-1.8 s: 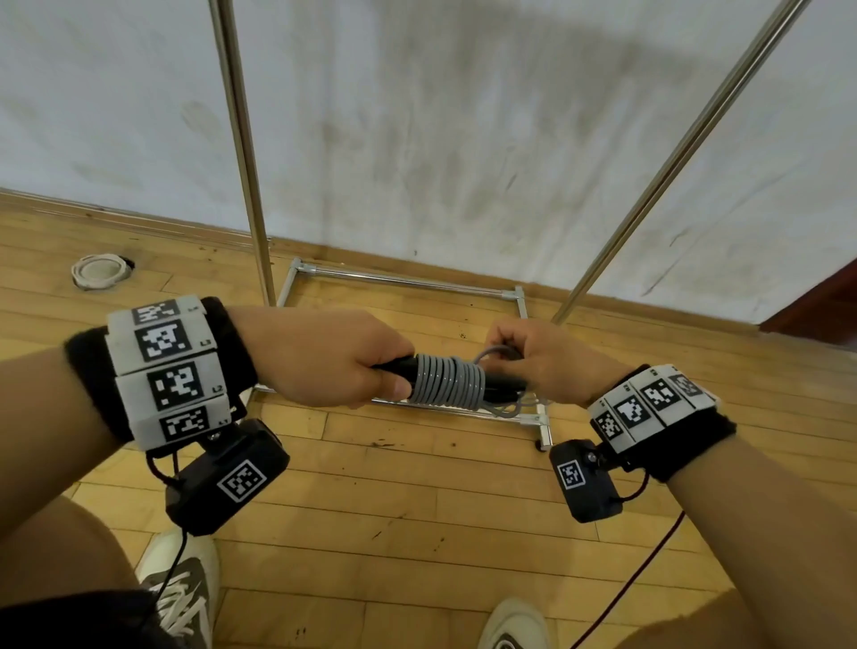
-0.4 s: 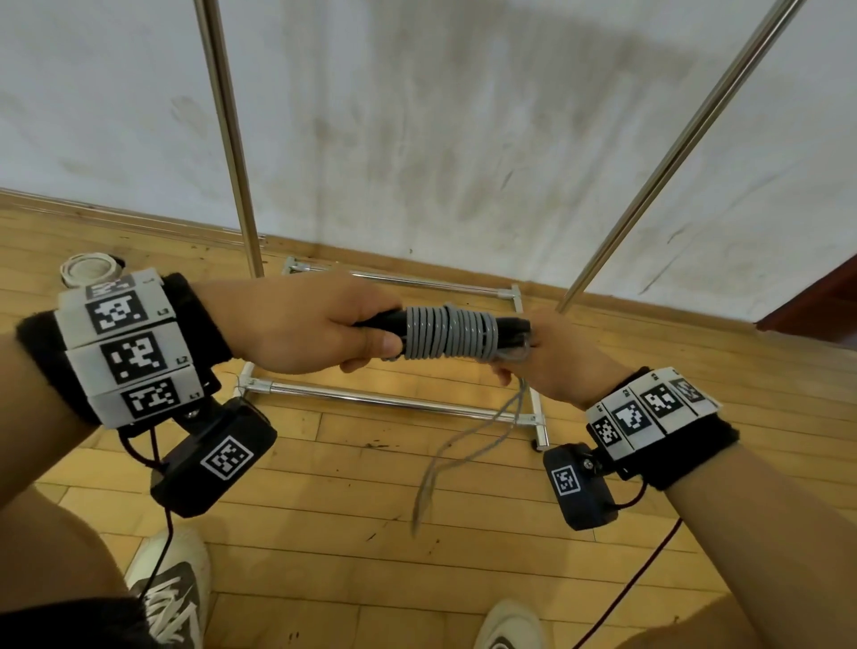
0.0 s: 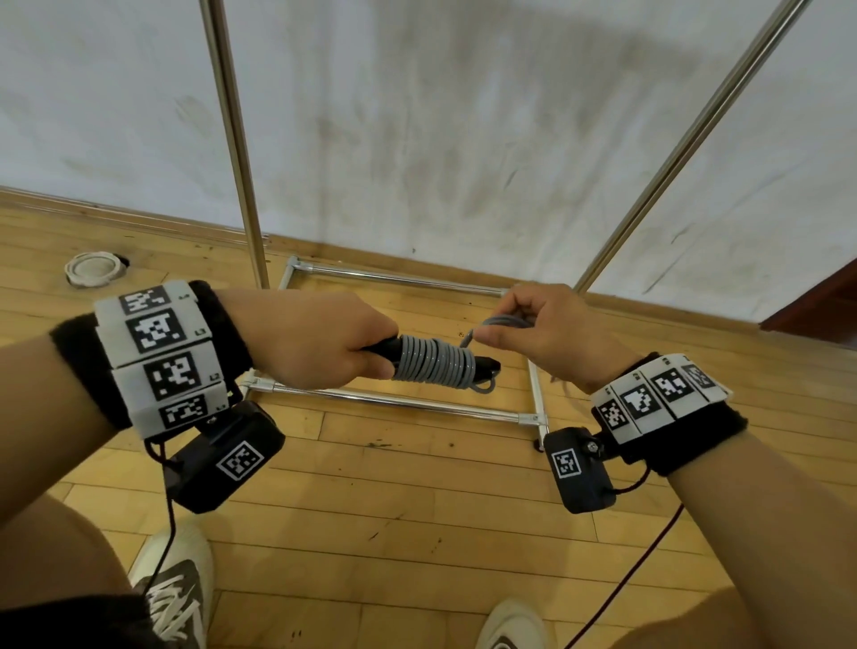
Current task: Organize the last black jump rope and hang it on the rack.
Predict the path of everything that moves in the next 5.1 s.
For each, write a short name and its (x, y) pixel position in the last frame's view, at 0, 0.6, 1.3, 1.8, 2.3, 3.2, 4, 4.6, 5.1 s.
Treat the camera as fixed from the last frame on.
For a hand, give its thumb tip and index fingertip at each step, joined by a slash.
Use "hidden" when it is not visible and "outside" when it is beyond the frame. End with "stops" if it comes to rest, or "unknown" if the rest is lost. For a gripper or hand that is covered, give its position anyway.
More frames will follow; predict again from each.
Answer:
gray jump rope with black handles: (434, 361) (442, 263) (445, 294) (445, 382) (436, 340) (446, 277) (456, 377) (441, 332) (441, 262)
left hand: (396, 368)/(371, 371) (403, 279)/(382, 287) (407, 307)/(401, 324) (404, 383)/(377, 388) (406, 348)/(385, 352) (413, 293)/(402, 311) (417, 379)/(392, 386) (410, 340)/(389, 343) (410, 277)/(396, 289)
right hand: (470, 332)/(489, 331) (496, 290)/(473, 298) (465, 333)/(456, 350) (461, 360)/(466, 363) (494, 309)/(491, 340) (477, 320)/(464, 332) (463, 365)/(487, 371) (475, 328)/(463, 323) (474, 299)/(464, 296)

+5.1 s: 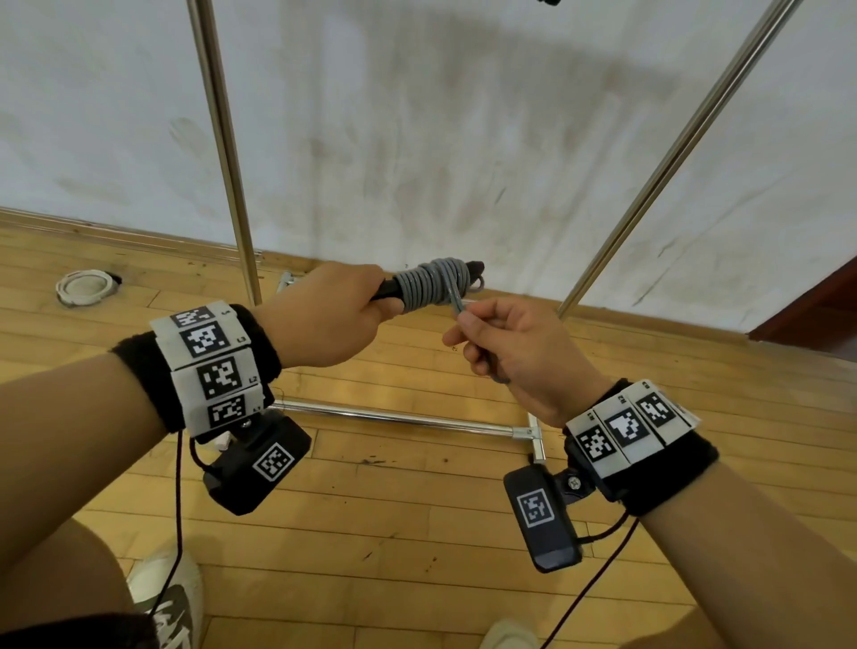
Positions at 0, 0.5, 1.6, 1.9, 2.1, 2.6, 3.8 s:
gray jump rope with black handles: (430, 284) (438, 294) (403, 292) (392, 299) (399, 301) (408, 307) (404, 337)
left hand: (400, 299)/(386, 311) (406, 311)/(406, 332) (435, 290)/(416, 303) (417, 285)/(413, 294) (418, 292)/(420, 293) (422, 284)/(422, 304) (415, 320)/(409, 340)
right hand: (463, 320)/(453, 317) (460, 322)/(450, 309) (417, 333)/(412, 311) (446, 317)/(442, 312) (444, 317)/(437, 310) (446, 299)/(448, 297) (429, 341)/(423, 311)

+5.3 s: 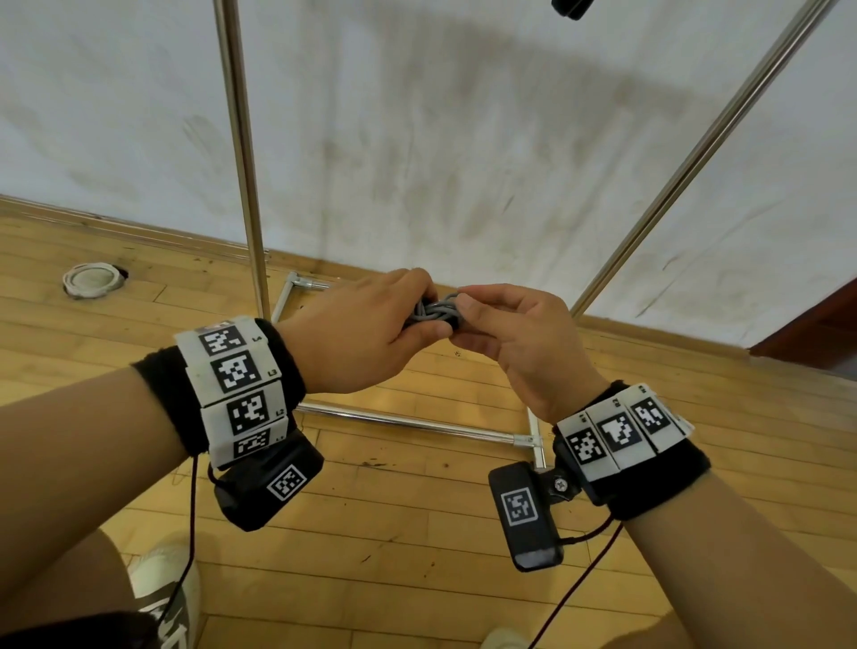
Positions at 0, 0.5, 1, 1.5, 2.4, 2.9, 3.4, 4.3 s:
gray jump rope with black handles: (428, 314) (427, 327) (404, 330) (410, 339) (403, 360) (524, 275) (733, 41) outside
left hand: (450, 321)/(431, 311) (437, 335)/(424, 346) (444, 305)/(432, 328) (439, 300)/(428, 331) (434, 316)/(448, 324) (575, 186)/(599, 169) outside outside
right hand: (462, 299)/(456, 293) (452, 310)/(449, 303) (469, 287)/(469, 283) (493, 289)/(476, 268) (499, 282)/(495, 284) (593, 217)/(603, 202) outside outside

